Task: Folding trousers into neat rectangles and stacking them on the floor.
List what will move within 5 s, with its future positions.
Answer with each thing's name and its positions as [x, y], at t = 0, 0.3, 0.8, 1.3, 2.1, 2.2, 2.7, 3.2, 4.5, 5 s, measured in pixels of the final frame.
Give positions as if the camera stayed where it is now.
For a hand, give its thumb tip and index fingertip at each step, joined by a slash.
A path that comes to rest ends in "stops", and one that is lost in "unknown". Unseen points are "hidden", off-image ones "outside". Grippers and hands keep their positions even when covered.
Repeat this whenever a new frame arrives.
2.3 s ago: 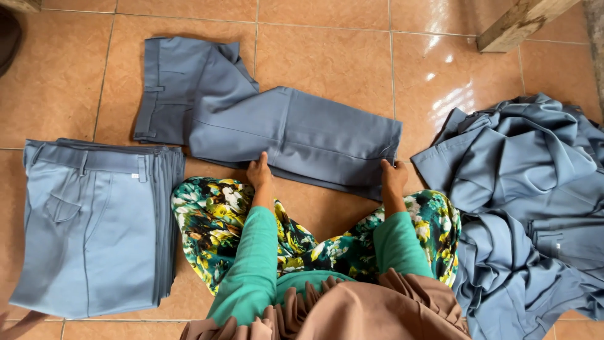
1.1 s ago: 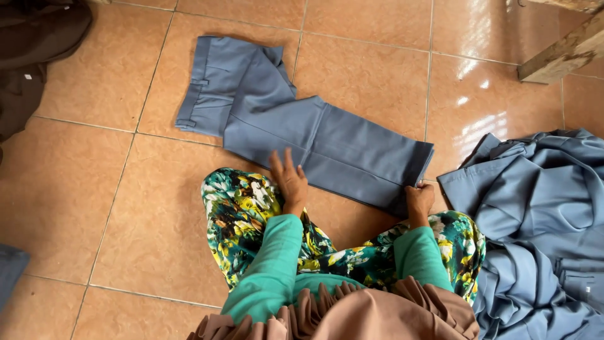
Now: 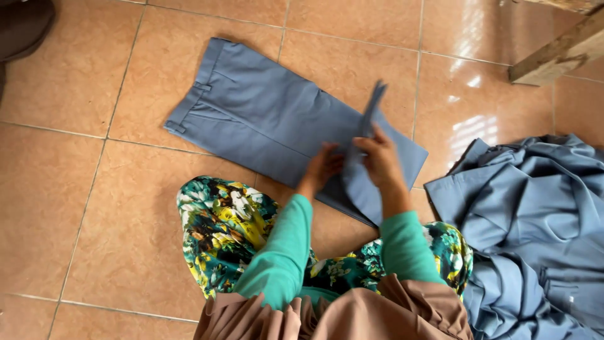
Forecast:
blue-grey trousers: [297, 127] [294, 130] [298, 126] [298, 126] [298, 126] [298, 126] [306, 140] [343, 157] [334, 151] [334, 151]
left hand: [328, 144]/[338, 147] [301, 149]/[296, 144] [341, 161]/[345, 146] [350, 135]/[354, 119] [330, 162]/[327, 143] [319, 163]/[316, 144] [320, 172]/[314, 160] [337, 159]/[352, 164] [326, 174]/[325, 156] [333, 144]/[334, 125]
right hand: [356, 143]/[364, 125] [354, 158]/[362, 148] [353, 151]/[358, 138] [374, 146]/[388, 133] [376, 179]/[389, 167] [389, 184]/[403, 173] [418, 183]/[427, 168] [357, 155]/[371, 133] [338, 174]/[344, 157] [340, 141]/[345, 125]

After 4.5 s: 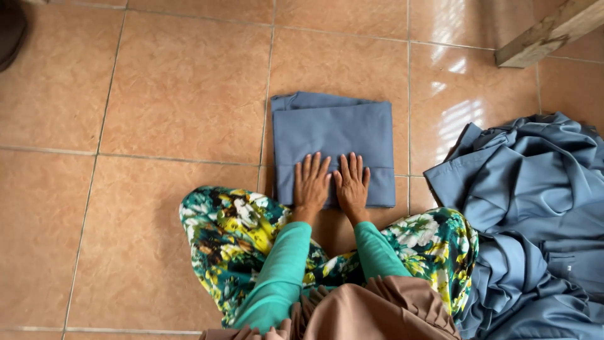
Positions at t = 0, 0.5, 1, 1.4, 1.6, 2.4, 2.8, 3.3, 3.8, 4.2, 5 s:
blue-grey trousers: [333, 149] [333, 149] [333, 149] [333, 149] [333, 149] [337, 154] [321, 166] [328, 137] [334, 127] [331, 150] [332, 152]
left hand: [326, 173]/[324, 155] [331, 141]/[329, 123] [336, 126]/[334, 109] [301, 131]/[290, 114] [296, 153]/[284, 138] [302, 177]/[279, 174] [294, 177]/[286, 176] [331, 129]/[314, 119] [307, 153]/[304, 161] [294, 190]/[254, 181] [273, 190]/[270, 190]
right hand: [338, 171]/[343, 154] [337, 138]/[341, 122] [349, 123]/[355, 106] [359, 124]/[370, 106] [348, 159]/[352, 141] [341, 225]/[350, 181] [365, 212]/[354, 178] [354, 185]/[351, 184] [362, 182]/[365, 178] [377, 196]/[389, 182] [381, 206]/[386, 205]

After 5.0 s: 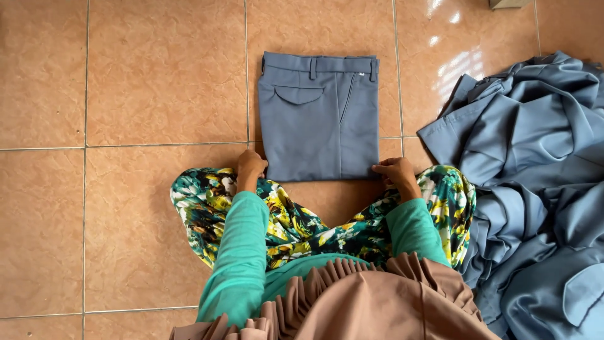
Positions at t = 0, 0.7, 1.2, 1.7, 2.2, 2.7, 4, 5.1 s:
blue-grey trousers: [319, 118] [321, 119] [318, 118] [319, 109] [319, 109] [319, 109] [308, 123] [104, 236]
left hand: [264, 164]/[261, 165] [261, 149]/[259, 147] [256, 120]/[254, 125] [316, 113]/[309, 94] [277, 103]/[270, 86] [336, 171]/[332, 182] [318, 159]/[305, 163] [136, 290]/[115, 307]
right hand: [373, 168]/[379, 167] [376, 143]/[379, 146] [376, 115]/[379, 119] [349, 105]/[361, 86] [338, 110]/[352, 91] [339, 107]/[351, 92] [357, 102]/[365, 78] [158, 176]/[146, 162]

